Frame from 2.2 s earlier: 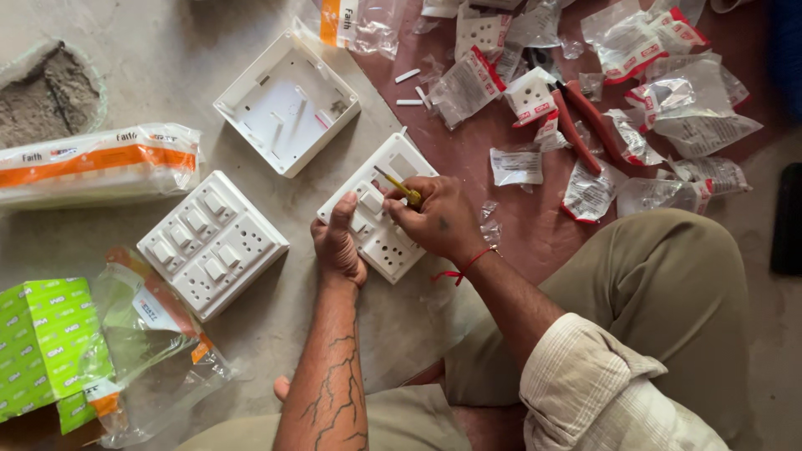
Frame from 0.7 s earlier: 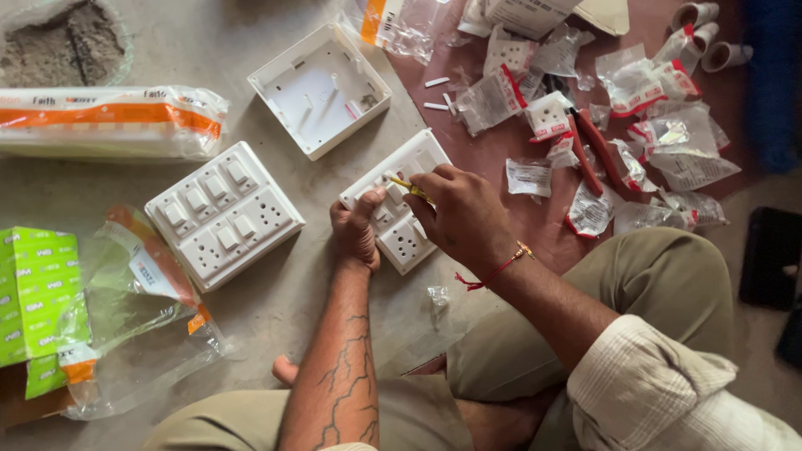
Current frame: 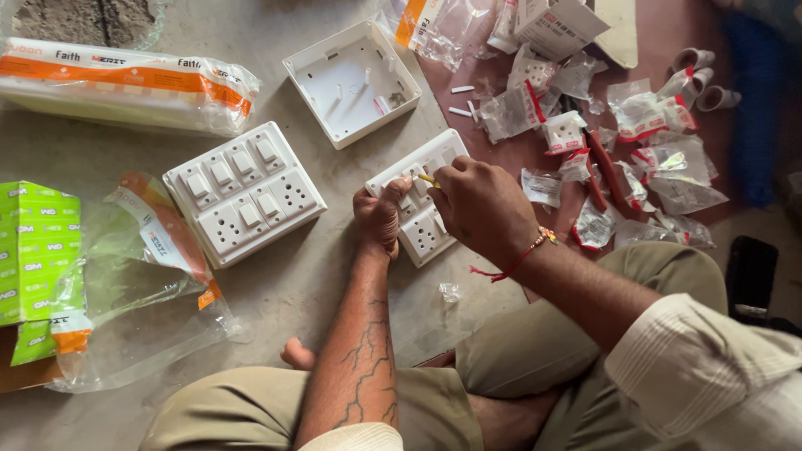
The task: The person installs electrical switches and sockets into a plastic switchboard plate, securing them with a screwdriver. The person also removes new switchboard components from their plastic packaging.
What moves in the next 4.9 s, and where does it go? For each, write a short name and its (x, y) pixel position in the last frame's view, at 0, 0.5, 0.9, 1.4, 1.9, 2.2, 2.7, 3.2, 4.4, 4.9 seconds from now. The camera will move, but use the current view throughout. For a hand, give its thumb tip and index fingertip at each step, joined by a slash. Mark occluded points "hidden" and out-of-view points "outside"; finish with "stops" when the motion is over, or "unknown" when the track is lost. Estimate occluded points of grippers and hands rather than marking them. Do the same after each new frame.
white switchboard plate with two empty slots: (422, 197) (427, 200) (430, 206) (430, 202) (439, 206) (433, 205) (432, 202) (433, 207) (427, 198) (434, 195)
yellow screwdriver: (430, 180) (423, 175) hidden hidden hidden (429, 171) (435, 169) (420, 175) (470, 216) (456, 197)
left hand: (403, 182)/(405, 177) (407, 183)/(410, 178) (409, 182)/(412, 179) (409, 179)/(414, 176) (414, 182)/(418, 179) (413, 180)/(416, 176) (412, 180)/(415, 177) (412, 181)/(415, 182) (404, 187)/(405, 180) (421, 199)/(420, 179)
right hand: (433, 191)/(447, 193) (445, 184)/(443, 180) (428, 169)/(449, 176) (434, 173)/(442, 166) (435, 164)/(453, 164) (434, 186)/(454, 173) (435, 185)/(458, 174) (452, 180)/(466, 177) (460, 218)/(475, 208) (446, 207)/(448, 199)

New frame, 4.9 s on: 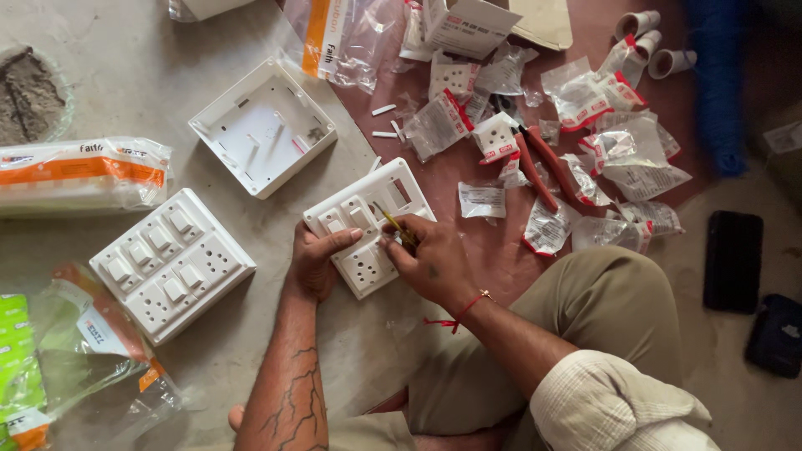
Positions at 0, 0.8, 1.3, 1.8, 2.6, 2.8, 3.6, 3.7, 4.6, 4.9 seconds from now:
yellow screwdriver: (395, 225) (388, 225) (385, 225) (385, 224) (388, 225) (387, 226) (393, 221) (394, 220) (396, 246) (388, 239)
left hand: (355, 236)/(357, 212) (363, 240)/(360, 215) (364, 240)/(360, 216) (363, 240)/(362, 215) (363, 242)/(360, 214) (361, 241)/(358, 215) (365, 237)/(361, 211) (364, 238)/(362, 210) (372, 238)/(368, 210) (377, 238)/(374, 210)
right hand: (383, 240)/(388, 228) (377, 233)/(382, 226) (376, 235)/(383, 229) (377, 235)/(382, 232) (385, 234)/(382, 228) (383, 238)/(380, 229) (377, 236)/(387, 225) (378, 234)/(386, 224) (394, 254)/(397, 237) (392, 250)/(406, 246)

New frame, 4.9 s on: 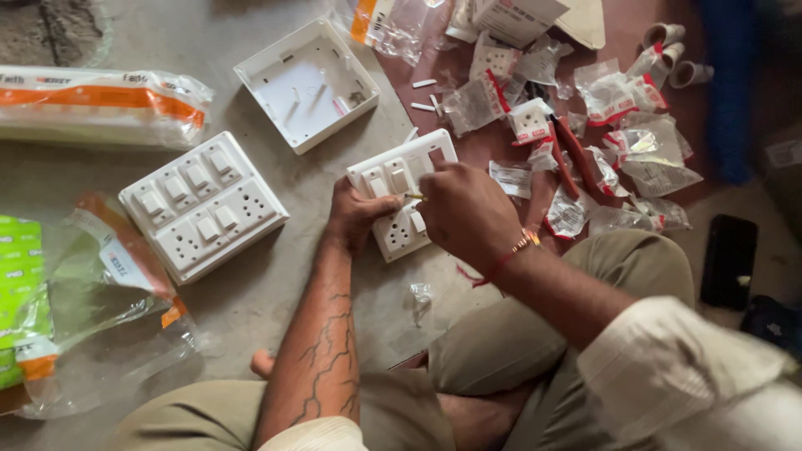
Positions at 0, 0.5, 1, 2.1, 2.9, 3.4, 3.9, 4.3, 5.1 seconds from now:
white switchboard plate with two empty slots: (406, 194) (408, 200) (409, 198) (418, 196) (416, 196) (420, 196) stops
left hand: (399, 201)/(396, 176) (404, 203)/(398, 178) (406, 199)/(401, 177) (413, 197)/(408, 176) (414, 199)/(408, 173) (415, 199)/(410, 176) stops
right hand: (421, 207)/(434, 205) (429, 208)/(426, 193) (428, 207)/(424, 199) (441, 207)/(449, 202) (428, 197)/(447, 190) (444, 196)/(457, 197) (447, 202)/(457, 203) (429, 196)/(457, 198) (445, 202)/(450, 198)

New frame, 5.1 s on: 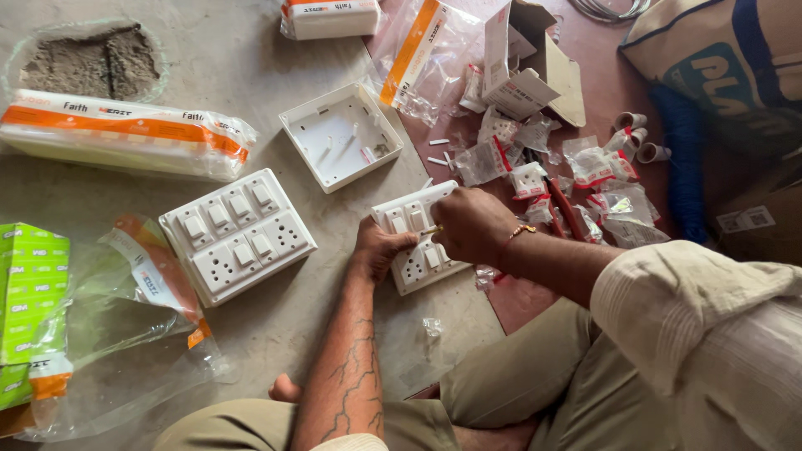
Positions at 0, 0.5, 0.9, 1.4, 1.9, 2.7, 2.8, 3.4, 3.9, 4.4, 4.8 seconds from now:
white switchboard plate with two empty slots: (422, 237) (421, 235) (417, 236) (415, 235) (400, 242) (403, 250) (402, 250) (401, 259) (402, 263) (398, 274) (405, 253)
yellow screwdriver: (432, 231) (432, 229) (423, 233) (436, 238) (448, 226) (447, 229) (446, 227) (447, 235) (445, 238) (440, 247) (443, 224)
left hand: (417, 238)/(414, 219) (416, 238)/(411, 218) (414, 239)/(411, 221) (406, 239)/(405, 222) (373, 210)/(375, 211) (396, 230)/(372, 225) (392, 231)/(367, 230) (378, 234)/(372, 229) (409, 254)/(376, 237) (394, 246)/(373, 247) (396, 241)/(378, 228)
right hand: (445, 239)/(449, 235) (441, 241)/(449, 234) (444, 244)/(449, 238) (447, 247)/(452, 243) (436, 227)/(439, 222) (432, 228)/(433, 244) (430, 227)/(432, 246) (430, 240)/(431, 250) (423, 246)/(425, 254) (419, 257)/(422, 261) (426, 232)/(427, 238)

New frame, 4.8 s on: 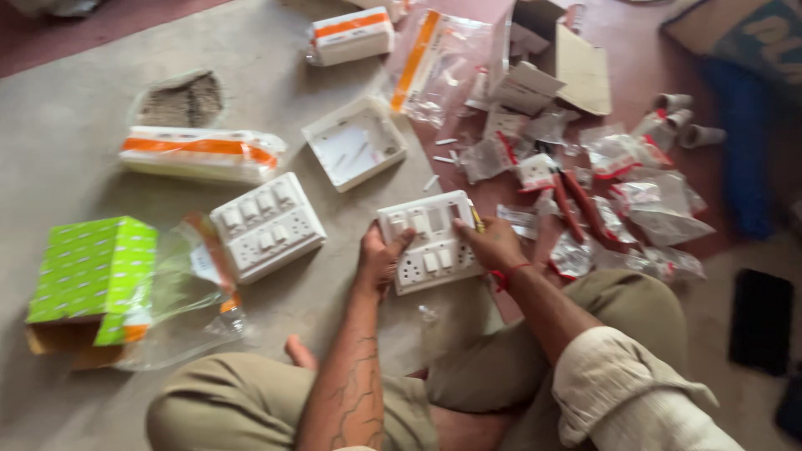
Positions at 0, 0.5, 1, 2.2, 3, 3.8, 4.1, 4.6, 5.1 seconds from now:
white switchboard plate with two empty slots: (431, 242) (428, 204) (408, 191) (357, 188) stops
yellow screwdriver: (476, 218) (484, 206) (472, 182) (456, 153) hidden (461, 202) (473, 209) (438, 205) (410, 200)
long wrapped white box with orange stripe: (202, 154) (202, 154) (229, 139) (290, 42) (474, 187) (469, 216) (468, 220) (485, 236) (476, 230)
left hand: (413, 228)/(404, 218) (328, 172)/(312, 158) (292, 171)/(274, 161) (219, 18)/(197, 34) (388, 201)/(391, 217) (397, 206)/(400, 213) (404, 219)/(397, 227) (413, 226)/(410, 237) (412, 224)/(407, 235)
right hand: (456, 225)/(464, 231) (470, 207)/(463, 211) (457, 191)/(452, 183) (446, 161)/(441, 155) (500, 210)/(497, 184) (443, 263)/(465, 202) (456, 260)/(468, 202) (441, 211)/(441, 192) (415, 202)/(411, 185)

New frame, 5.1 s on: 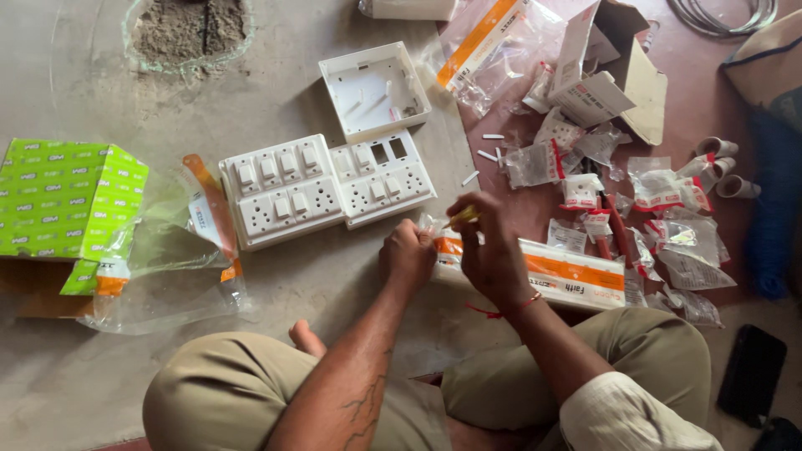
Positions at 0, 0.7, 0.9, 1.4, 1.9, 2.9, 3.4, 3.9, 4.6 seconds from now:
yellow screwdriver: (457, 218) (490, 211) (478, 217) (484, 213) (477, 216) (458, 222) (444, 224) (446, 224) (484, 214)
long wrapped white box with orange stripe: (524, 269) (525, 258) stops
right hand: (462, 220)/(465, 202) (482, 206)/(513, 180) (468, 215)/(494, 190) (480, 208)/(506, 183) (468, 214)/(486, 195) (452, 220)/(457, 203) (439, 223)/(443, 206) (441, 226)/(446, 212) (485, 207)/(507, 185)

